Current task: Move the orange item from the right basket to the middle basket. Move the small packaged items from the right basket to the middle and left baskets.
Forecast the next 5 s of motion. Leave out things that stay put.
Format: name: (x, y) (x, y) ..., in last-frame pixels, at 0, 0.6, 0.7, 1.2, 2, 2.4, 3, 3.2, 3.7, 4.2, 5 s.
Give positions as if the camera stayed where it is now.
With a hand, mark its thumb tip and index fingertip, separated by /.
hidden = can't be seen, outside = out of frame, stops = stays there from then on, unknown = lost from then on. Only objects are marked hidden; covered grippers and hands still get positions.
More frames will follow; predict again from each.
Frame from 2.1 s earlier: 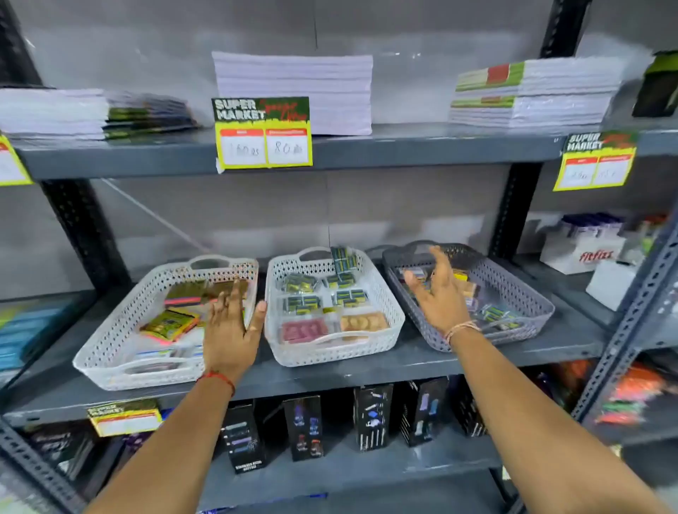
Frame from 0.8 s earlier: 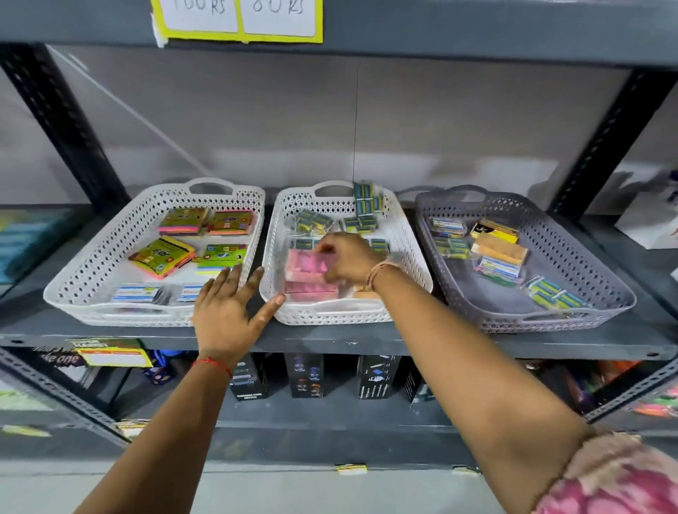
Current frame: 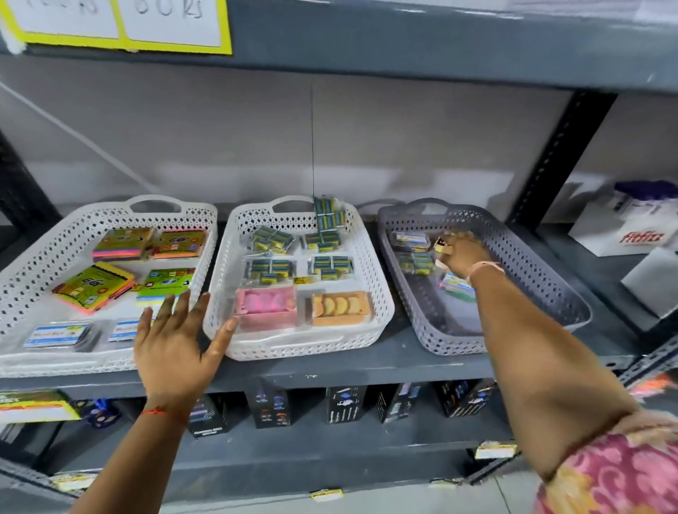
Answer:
orange eraser box: (445, 249) (430, 220) (387, 230) (334, 298) stops
clear pin case with blue label: (458, 285) (458, 285) (458, 285) (458, 285) (449, 270) (354, 226) (47, 301) (34, 332) (48, 328) stops
left hand: (234, 314)/(205, 303) (231, 310)/(203, 302) (232, 311)/(203, 302) (231, 312)/(204, 305) (232, 312)/(205, 306) (65, 331)/(32, 306) outside outside outside (240, 302)/(223, 265) (252, 301)/(225, 272)
right hand: (437, 252)/(441, 237) (417, 235)/(423, 217) (379, 249)/(382, 225) (334, 318)/(330, 294) (455, 285)/(467, 272) (358, 244)/(369, 228) (52, 320)/(77, 287) (38, 347)/(64, 316) (50, 314)/(74, 262) (335, 224)/(344, 200) (414, 244)/(415, 232)

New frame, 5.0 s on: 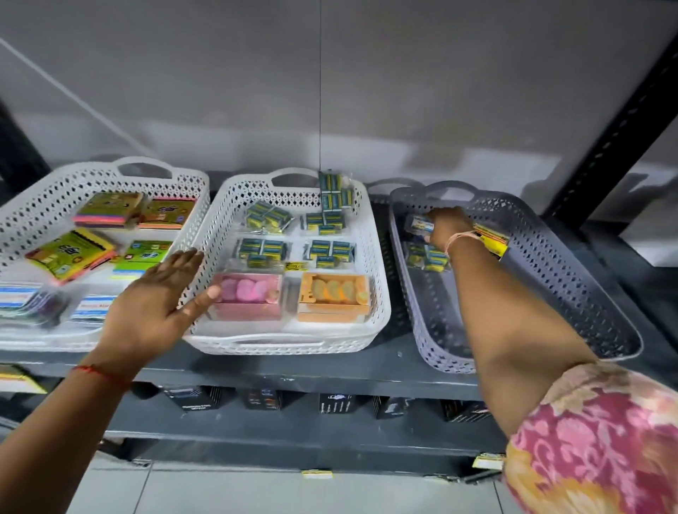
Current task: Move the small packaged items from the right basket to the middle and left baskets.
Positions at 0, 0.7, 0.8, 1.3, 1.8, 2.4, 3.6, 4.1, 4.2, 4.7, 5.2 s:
clear pin case with blue label: (421, 225) (161, 199) (95, 228) (87, 299) stops
packet of green-blue erasers: (426, 256) (426, 256) (426, 256) (426, 256) (426, 256) hidden (247, 247) (256, 246) stops
packet of green-blue erasers: (541, 327) (541, 327) (541, 327) (541, 327) (541, 327) (541, 327) (541, 327) (541, 327) (541, 327) (506, 310) (315, 237)
left hand: (218, 292)/(203, 251) outside outside outside outside (224, 303)/(211, 244) (208, 297)/(188, 253) (214, 305)/(189, 257) (213, 304)/(187, 257) (207, 306)/(189, 258) (206, 302)/(189, 252)
right hand: (430, 234)/(433, 219) (162, 225)/(188, 198) (104, 256)/(134, 229) (88, 321)/(120, 278) (81, 300)/(104, 244) (409, 222)/(415, 197) (249, 268)/(250, 241) (393, 243)/(403, 220) (445, 267)/(459, 254) (502, 323)/(514, 304) (325, 257)/(314, 220)

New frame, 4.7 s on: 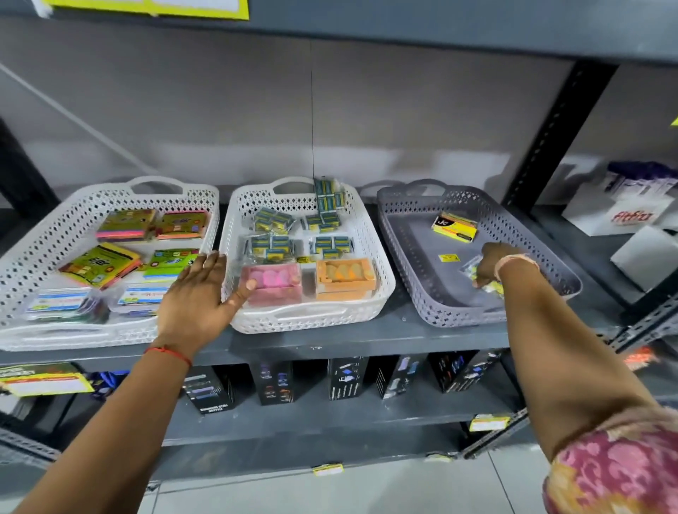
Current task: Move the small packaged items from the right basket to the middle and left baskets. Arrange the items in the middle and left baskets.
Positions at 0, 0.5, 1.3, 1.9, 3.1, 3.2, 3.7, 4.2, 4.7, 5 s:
packet of green-blue erasers: (482, 276) (321, 232) (329, 241) stops
yellow and black JK pack: (454, 227) (454, 227) (454, 227) (421, 259) (163, 261) (165, 266) (163, 267) (163, 261) stops
left hand: (255, 283)/(220, 255) (252, 281)/(220, 250) (256, 281)/(220, 253) (254, 283)/(220, 251) (46, 304)/(43, 286) (47, 304)/(44, 286) (48, 303)/(46, 286) (51, 307)/(35, 276) (190, 264)/(180, 233) (230, 280)/(213, 242)
right hand: (480, 286)/(487, 271) (331, 248)/(317, 218) (422, 246)/(451, 238) (418, 270)/(422, 246) (164, 275)/(160, 239) (169, 281)/(165, 247) (170, 282)/(163, 245) (175, 246)/(182, 202) (280, 246)/(292, 209) (296, 235)/(295, 214)

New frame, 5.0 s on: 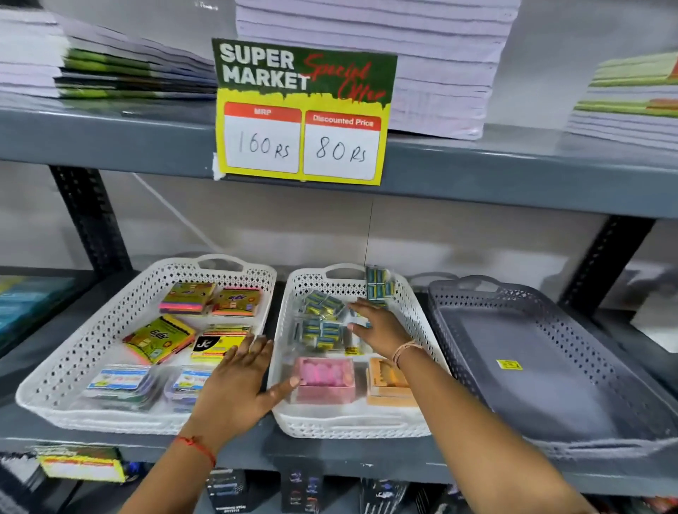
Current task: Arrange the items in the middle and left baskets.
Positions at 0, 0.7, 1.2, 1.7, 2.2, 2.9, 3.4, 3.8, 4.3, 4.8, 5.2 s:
packet of green-blue erasers: (379, 283) (379, 283) (379, 283) (374, 285) (369, 295) (364, 308) (364, 307) (362, 310) (368, 305) stops
left hand: (293, 383)/(272, 329) (299, 377)/(279, 325) (298, 374)/(279, 329) (298, 374)/(278, 330) (298, 372)/(278, 330) (298, 374)/(278, 332) (327, 302)/(309, 276) (311, 321)/(323, 293) (323, 305)/(326, 278) (320, 360)/(322, 330) (327, 415)/(334, 365)
right hand: (349, 326)/(348, 303) (331, 311)/(321, 295) (328, 315)/(325, 291) (388, 274)/(380, 264) (372, 283)/(383, 298) (373, 322)/(362, 300) (374, 319)/(360, 296) (374, 321)/(364, 288) (380, 312)/(372, 274) (380, 357)/(366, 316) (405, 417)/(388, 354)

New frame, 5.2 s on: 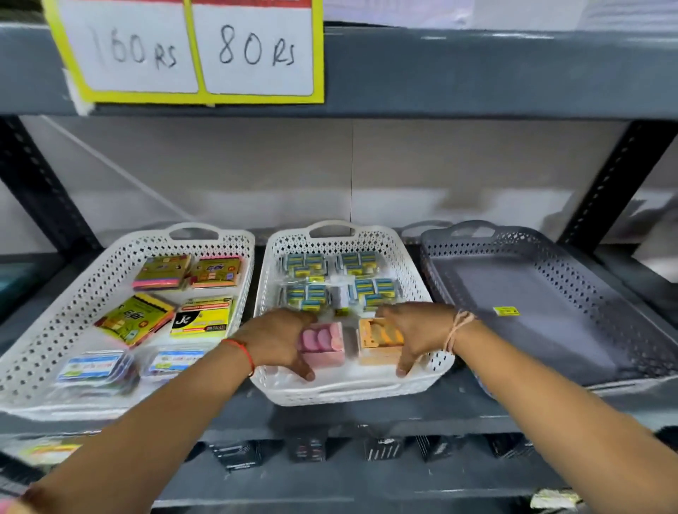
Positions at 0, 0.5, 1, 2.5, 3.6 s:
clear pin case with blue label: (92, 368) (92, 368) (103, 363) (66, 372) (66, 372)
clear pin case with blue label: (173, 364) (173, 364) (170, 360) (186, 357) (186, 357)
left hand: (317, 381)/(323, 329) (300, 350)/(299, 287) (81, 389)/(113, 338) (63, 262)/(89, 317) outside
right hand: (398, 376)/(379, 313) (383, 357)/(359, 283) (179, 386)/(186, 342) (155, 259)/(167, 300) (69, 307)/(72, 219)

